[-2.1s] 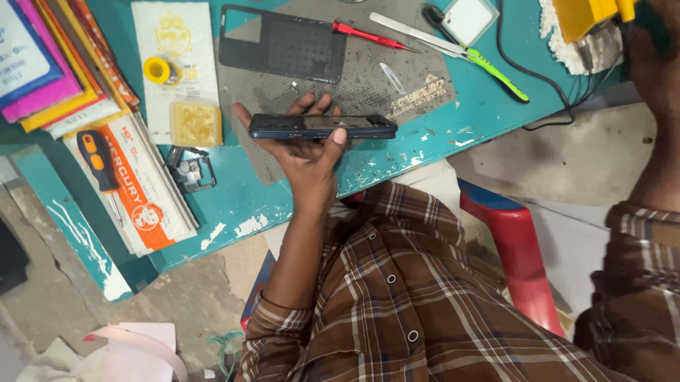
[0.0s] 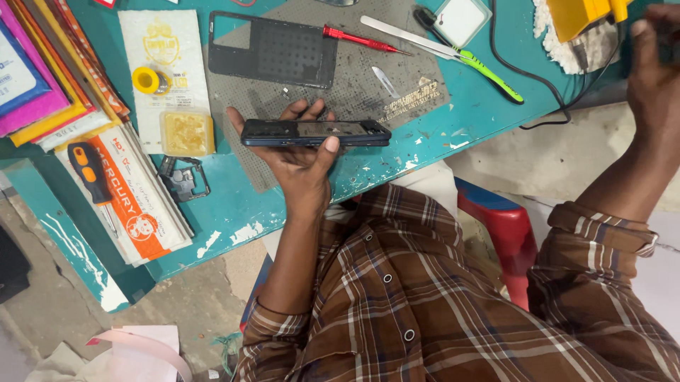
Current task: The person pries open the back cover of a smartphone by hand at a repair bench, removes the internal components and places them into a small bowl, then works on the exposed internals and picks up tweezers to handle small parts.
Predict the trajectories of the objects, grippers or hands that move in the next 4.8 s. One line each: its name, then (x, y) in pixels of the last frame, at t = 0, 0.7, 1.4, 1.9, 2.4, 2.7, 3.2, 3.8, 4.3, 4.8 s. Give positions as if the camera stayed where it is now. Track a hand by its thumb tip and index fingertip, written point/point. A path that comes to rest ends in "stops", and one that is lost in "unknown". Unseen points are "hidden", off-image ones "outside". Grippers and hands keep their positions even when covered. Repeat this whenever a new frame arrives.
dark blue smartphone: (316, 134) (321, 132) (323, 129) (325, 130) (326, 130) (329, 130) (337, 131) (347, 126) (347, 122) (331, 141)
left hand: (335, 137)/(232, 111) (339, 134)/(238, 110) (342, 132)/(241, 108) (342, 132)/(241, 108) (344, 134)/(243, 108) (347, 134)/(247, 108) (355, 134)/(253, 110) (384, 128)/(281, 99) (401, 127)/(293, 94) (357, 147)/(257, 118)
right hand: (637, 30)/(643, 9) (611, 31)/(626, 11) (620, 9)/outside (613, 5)/(603, 4) (601, 16)/outside (599, 13)/outside (564, 58)/(580, 32) (369, 140)/(356, 123) (378, 142)/(333, 113) (549, 83)/(559, 72)

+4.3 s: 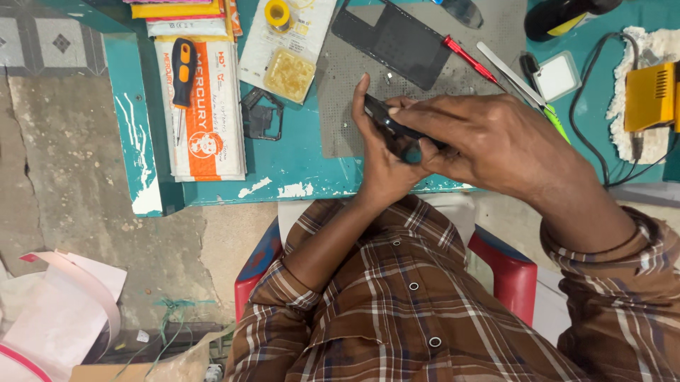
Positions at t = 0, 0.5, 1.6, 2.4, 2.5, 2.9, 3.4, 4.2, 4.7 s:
dark blue smartphone: (405, 128) (379, 141) (304, 142) (302, 145) (305, 146) (307, 150) (306, 153) (321, 148) (387, 132)
left hand: (449, 153)/(363, 84) (400, 156)/(320, 93) (327, 156)/(231, 86) (324, 163)/(242, 93) (326, 164)/(243, 91) (323, 170)/(284, 110) (320, 171)/(284, 109) (339, 167)/(293, 107) (410, 149)/(326, 77)
right hand: (428, 157)/(401, 114) (596, 163)/(608, 156) (587, 176)/(594, 179) (565, 160)/(587, 158) (554, 151)/(574, 148) (552, 147)/(567, 149) (555, 141)/(569, 153) (545, 160)/(576, 166) (437, 160)/(436, 139)

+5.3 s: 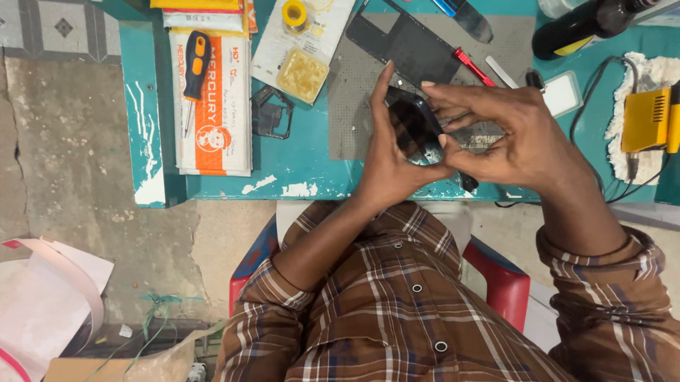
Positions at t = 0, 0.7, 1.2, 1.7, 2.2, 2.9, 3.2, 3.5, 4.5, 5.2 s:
dark blue smartphone: (425, 135) (427, 133) (431, 132) (434, 133) (424, 130) (414, 119) (407, 118) (399, 122) (408, 131) (414, 122)
left hand: (456, 162)/(387, 64) (458, 161)/(390, 62) (467, 157)/(398, 63) (458, 152)/(405, 76) (441, 139)/(409, 110) (410, 147)/(362, 84) (419, 161)/(377, 88) (419, 168)/(366, 91) (437, 186)/(372, 97) (444, 179)/(382, 89)
right hand: (442, 141)/(427, 86) (444, 151)/(429, 95) (450, 131)/(447, 102) (466, 151)/(471, 124) (439, 160)/(463, 145) (436, 185)/(432, 137) (428, 188)/(426, 144) (424, 188)/(420, 148) (441, 199)/(443, 167) (447, 176)/(444, 141)

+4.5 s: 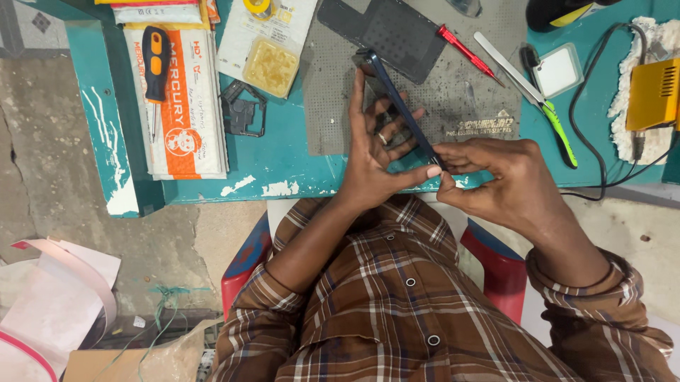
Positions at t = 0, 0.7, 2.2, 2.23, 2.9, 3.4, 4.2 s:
dark blue smartphone: (399, 112) (406, 102) (398, 107) (392, 113) (369, 124) (376, 125) (377, 120)
small scalpel blade: (472, 97) hidden hidden hidden (464, 96) (460, 102) (460, 107)
left hand: (433, 170)/(359, 77) (441, 162)/(371, 68) (431, 164)/(356, 75) (426, 166)/(352, 79) (403, 152)/(357, 88) (409, 151)/(348, 82) (391, 124)/(322, 62)
right hand: (438, 184)/(439, 149) (443, 159)/(439, 121) (489, 112)/(485, 95) (509, 101)/(506, 87) (464, 115)/(476, 105) (464, 121)/(470, 115) (470, 123)/(476, 120)

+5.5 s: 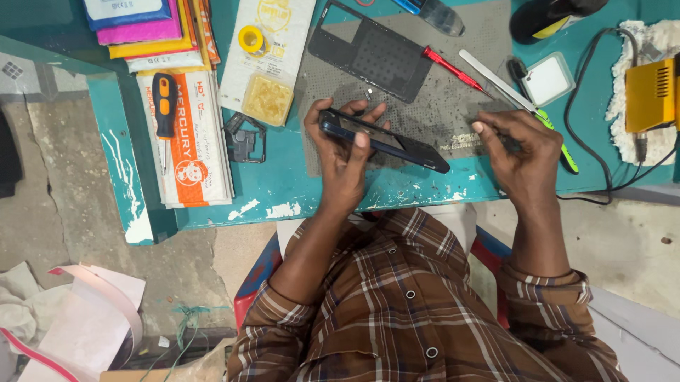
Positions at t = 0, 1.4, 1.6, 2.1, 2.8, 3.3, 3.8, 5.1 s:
dark blue smartphone: (384, 141) (388, 132) (389, 132) (389, 130) (389, 129) (388, 128) (387, 125) (385, 121)
left hand: (366, 134)/(328, 98) (376, 118)/(336, 91) (377, 117)/(337, 91) (379, 116)/(339, 90) (379, 114)/(340, 89) (379, 113)/(339, 88) (379, 109)/(339, 86) (405, 129)/(342, 84)
right hand: (477, 127)/(481, 116) (443, 159)/(453, 161) (443, 158)/(452, 160) (442, 157)/(452, 156) (431, 169)/(435, 167) (443, 151)/(443, 144) (440, 155)/(435, 148) (386, 117)/(385, 105)

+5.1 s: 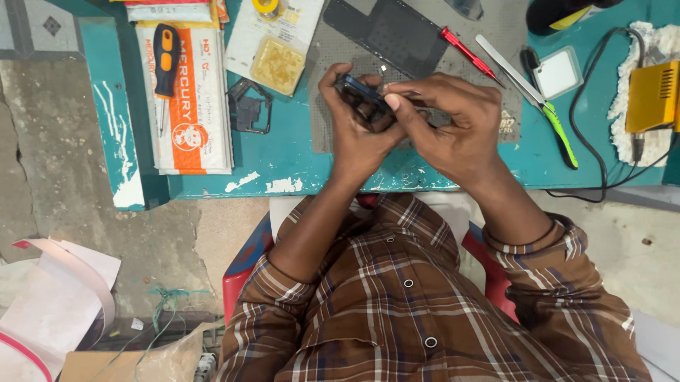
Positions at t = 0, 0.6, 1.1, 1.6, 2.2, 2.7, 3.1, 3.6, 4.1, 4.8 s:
left hand: (410, 117)/(350, 64) (407, 117)/(354, 65) (374, 83)/(350, 62) (373, 84)/(347, 63) (377, 84)/(351, 67) (374, 82)/(349, 65) (362, 81)/(353, 67) (371, 81)/(357, 68) (373, 81)/(357, 68) (385, 90)/(352, 68)
right hand: (396, 99)/(397, 87) (391, 102)/(393, 90) (394, 104)/(396, 95) (410, 123)/(410, 115) (401, 129)/(396, 123) (406, 118)/(401, 112) (397, 106)/(400, 95) (401, 103)/(403, 94) (402, 109)/(395, 102) (419, 118)/(421, 112)

